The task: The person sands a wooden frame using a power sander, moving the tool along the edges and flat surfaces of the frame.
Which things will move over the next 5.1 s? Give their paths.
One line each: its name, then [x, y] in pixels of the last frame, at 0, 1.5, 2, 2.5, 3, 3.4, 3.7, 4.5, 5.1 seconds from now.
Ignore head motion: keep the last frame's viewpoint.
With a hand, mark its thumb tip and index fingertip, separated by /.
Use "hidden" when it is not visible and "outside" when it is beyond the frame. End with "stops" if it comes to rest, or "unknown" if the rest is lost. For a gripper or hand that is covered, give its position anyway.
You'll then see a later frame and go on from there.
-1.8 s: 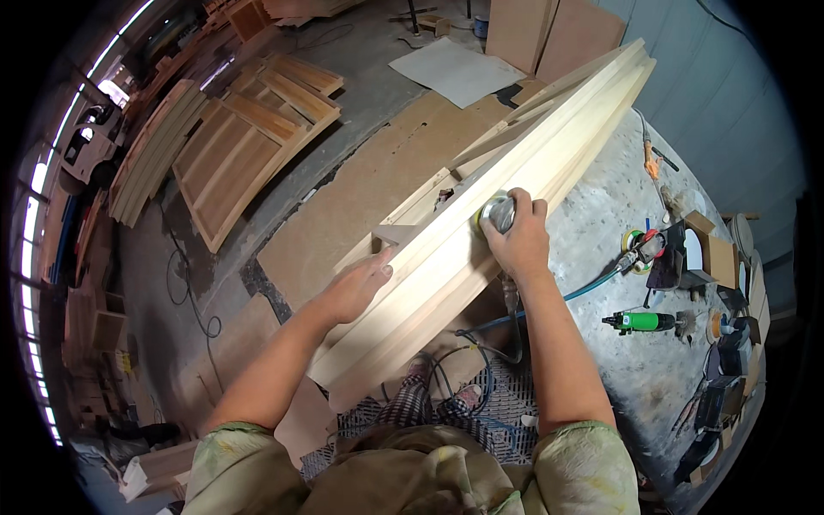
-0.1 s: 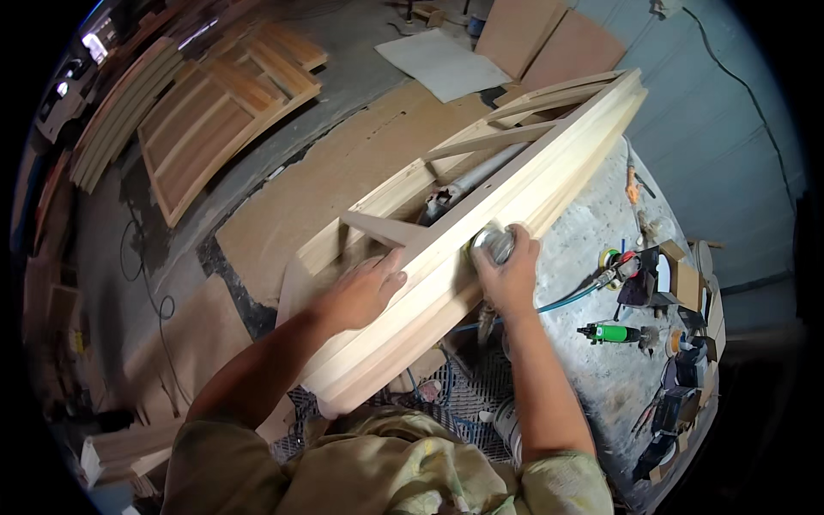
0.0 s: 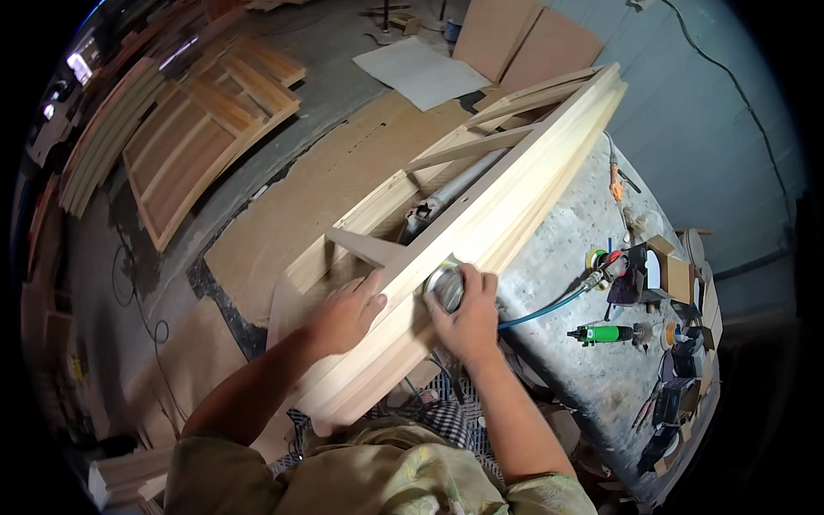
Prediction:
long pale wooden frame: [457, 225] [547, 139] [538, 135] [537, 137] [532, 151] [510, 185] [470, 219] [426, 269] [423, 263]
small silver air sander: [447, 286] [593, 121] [574, 129] [568, 130] [548, 169] [509, 221] [503, 227] [413, 321] [355, 402]
dark green air hose: hidden [571, 212] [581, 226] [571, 232] [532, 284] hidden hidden hidden hidden
left hand: [381, 300]/[375, 276] [481, 198]/[471, 176] [464, 209]/[449, 192] [474, 200]/[466, 178] [497, 185]/[484, 170] [427, 269]/[428, 236] [354, 325]/[353, 297] [390, 298]/[387, 267] [414, 301]/[417, 264]
right hand: [448, 284]/[479, 254] [584, 120]/[597, 119] [569, 134]/[580, 123] [564, 137]/[576, 126] [540, 172]/[559, 162] [499, 226]/[526, 210] [490, 234]/[520, 215] [398, 330]/[436, 304] [338, 404]/[378, 389]

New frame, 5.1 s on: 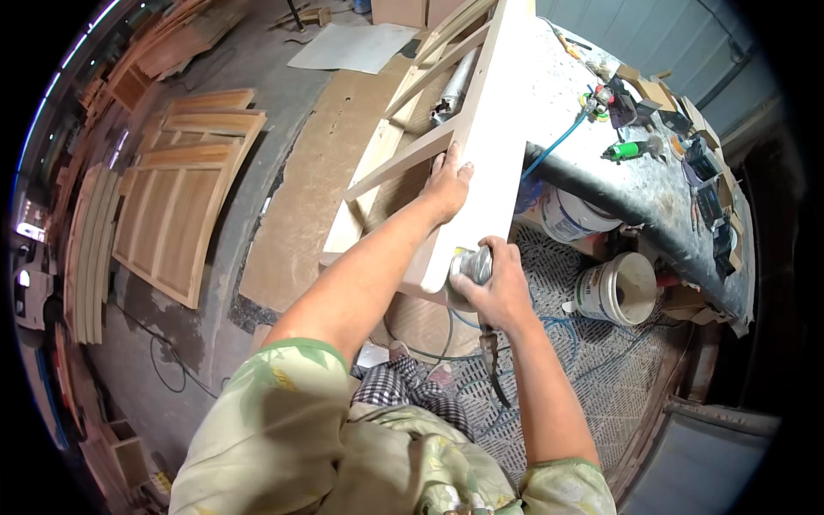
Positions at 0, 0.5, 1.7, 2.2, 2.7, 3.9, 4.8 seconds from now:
long pale wooden frame: [457, 135] [419, 131] [434, 61] [346, 44] [333, 32] outside outside
small silver air sander: [472, 268] [431, 335] [434, 301] [297, 112] [289, 74] outside [341, 1]
left hand: [468, 165]/[451, 143] [433, 235]/[435, 210] [442, 150]/[461, 148] [319, 98]/[346, 67] [309, 66]/[342, 27] [367, 0]/outside outside
right hand: [459, 279]/[485, 242] [421, 345]/[454, 318] [431, 318]/[467, 304] [284, 126]/[322, 92] [277, 88]/[302, 62] [356, 1]/outside [334, 5]/outside

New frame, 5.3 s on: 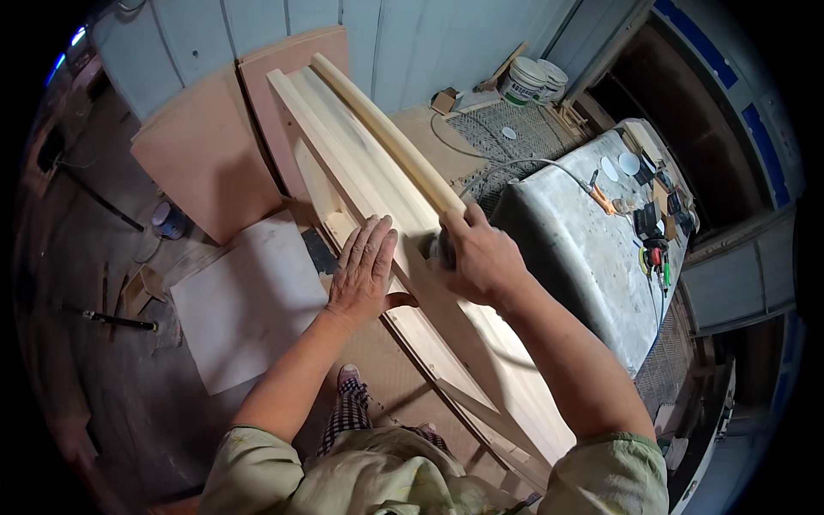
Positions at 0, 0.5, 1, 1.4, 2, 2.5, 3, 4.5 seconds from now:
long pale wooden frame: [412, 251] [406, 260] [386, 214] [382, 208] [369, 187] stops
small silver air sander: [445, 250] [477, 308] [428, 236] [341, 106] [443, 242] [305, 71] [311, 84] [303, 79]
left hand: [408, 290]/[396, 233] [393, 279]/[360, 207] [345, 189]/[360, 186] [363, 202]/[363, 192] [299, 123]/[335, 139] [339, 177]/[365, 187] [342, 183]/[365, 190] [344, 186]/[358, 187]
right hand: [440, 262]/[452, 226] [478, 322]/[492, 289] [426, 244]/[435, 216] [335, 115]/[348, 93] [438, 260]/[454, 221] [301, 73]/[312, 61] [309, 90]/[317, 73] [302, 83]/[306, 66]

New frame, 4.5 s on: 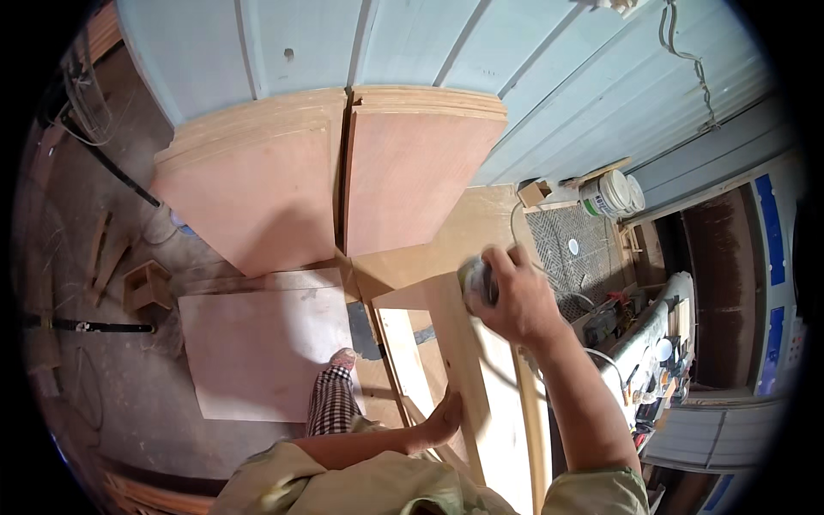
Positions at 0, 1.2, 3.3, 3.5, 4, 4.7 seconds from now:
long pale wooden frame: [476, 393] [485, 396] [476, 422] [485, 445] [487, 506] outside
small silver air sander: [479, 283] [470, 260] outside outside [480, 490] outside
left hand: [459, 400]/[462, 378] [458, 393]/[470, 387] [426, 319]/[445, 309] [451, 335]/[455, 321] [472, 414]/[471, 385] outside
right hand: [477, 292]/[488, 255] [476, 268]/[489, 235] outside outside outside outside

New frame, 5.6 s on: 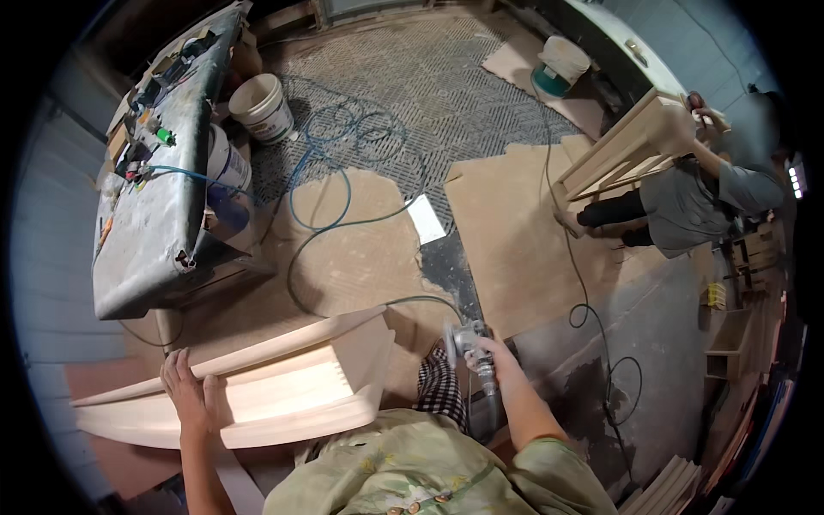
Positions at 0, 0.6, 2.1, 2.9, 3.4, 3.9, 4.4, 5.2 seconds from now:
long pale wooden frame: [264, 386] [258, 394] [261, 388] [228, 396] [204, 406] [193, 422] [195, 417] [219, 415]
small silver air sander: [469, 344] [486, 301] [474, 246] [433, 114] stops
red orbital sander with yellow pad: [133, 173] [133, 173] [133, 173] [133, 173] [133, 173] [153, 176] [143, 223] [232, 366]
dark green air hose: [373, 306] [511, 311] [468, 251] [485, 145] [327, 122] hidden hidden hidden
left hand: [210, 378]/[183, 350] [222, 390]/[192, 375] [226, 385]/[182, 369] [231, 439]/[210, 467] [257, 454]/[252, 479] [295, 455]/[322, 485] [286, 449]/[318, 469] [285, 416]/[308, 438]
right hand: [475, 338]/[474, 330] [531, 278]/[541, 284] [534, 131]/[544, 137] [472, 43]/[474, 43] [309, 107]/[304, 101] [159, 175]/[151, 160] [153, 221]/[139, 219] [233, 336]/[223, 389]

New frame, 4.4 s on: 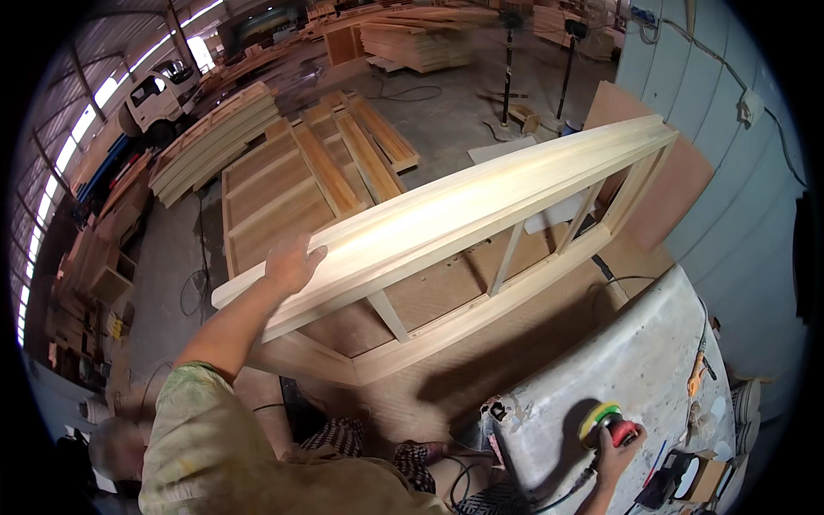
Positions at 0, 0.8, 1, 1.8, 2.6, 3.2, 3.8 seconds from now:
long pale wooden frame: [457, 238] [366, 260] [355, 268] [377, 260] [407, 235] [419, 239] [453, 227]
red orbital sander with yellow pad: [609, 427] [287, 313] [326, 300] [205, 302] [231, 243] [235, 223] [310, 185]
left hand: [324, 250]/[309, 240] [308, 280]/[314, 264] [311, 275]/[319, 261] [318, 267]/[343, 263] [345, 267]/[377, 251] [383, 257]/[413, 255] [429, 227]/[457, 228]
right hand: [607, 432]/[635, 424] [313, 339]/[313, 290] [325, 322]/[343, 286] [233, 340]/[247, 313] [255, 287]/[287, 279] [244, 301]/[264, 336] [320, 255]/[333, 287]

